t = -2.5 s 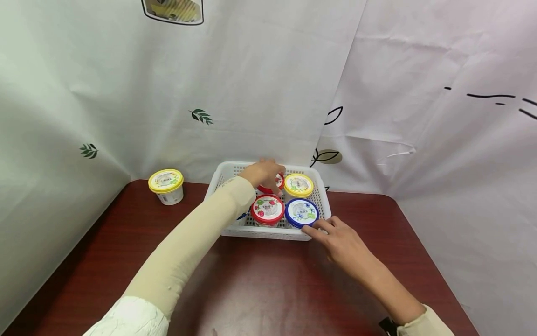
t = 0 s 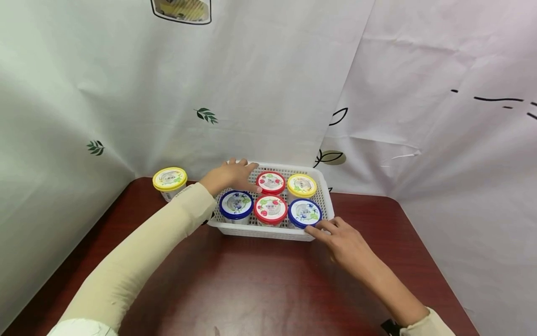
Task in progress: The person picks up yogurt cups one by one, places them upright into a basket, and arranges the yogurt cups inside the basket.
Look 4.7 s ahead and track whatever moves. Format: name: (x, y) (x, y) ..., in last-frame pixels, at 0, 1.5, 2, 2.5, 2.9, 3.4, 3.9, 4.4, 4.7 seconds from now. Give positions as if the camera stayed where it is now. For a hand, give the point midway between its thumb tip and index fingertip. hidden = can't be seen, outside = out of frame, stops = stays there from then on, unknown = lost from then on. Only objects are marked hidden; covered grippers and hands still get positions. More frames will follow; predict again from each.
yogurt cup with yellow lid: (170, 184) (170, 184) (170, 184) (172, 186) (172, 186) (173, 186) (173, 183) (174, 176) (177, 174)
left hand: (255, 177) (198, 165) (187, 169) (181, 172) (176, 174) (177, 176) (177, 173) (178, 165) (180, 163)

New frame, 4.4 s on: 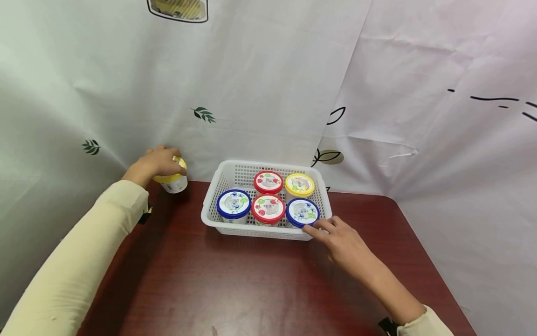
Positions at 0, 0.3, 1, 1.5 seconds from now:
yogurt cup with yellow lid: (171, 175) (174, 173) (193, 164) (212, 158)
left hand: (175, 165) (177, 163) (199, 154) (217, 150)

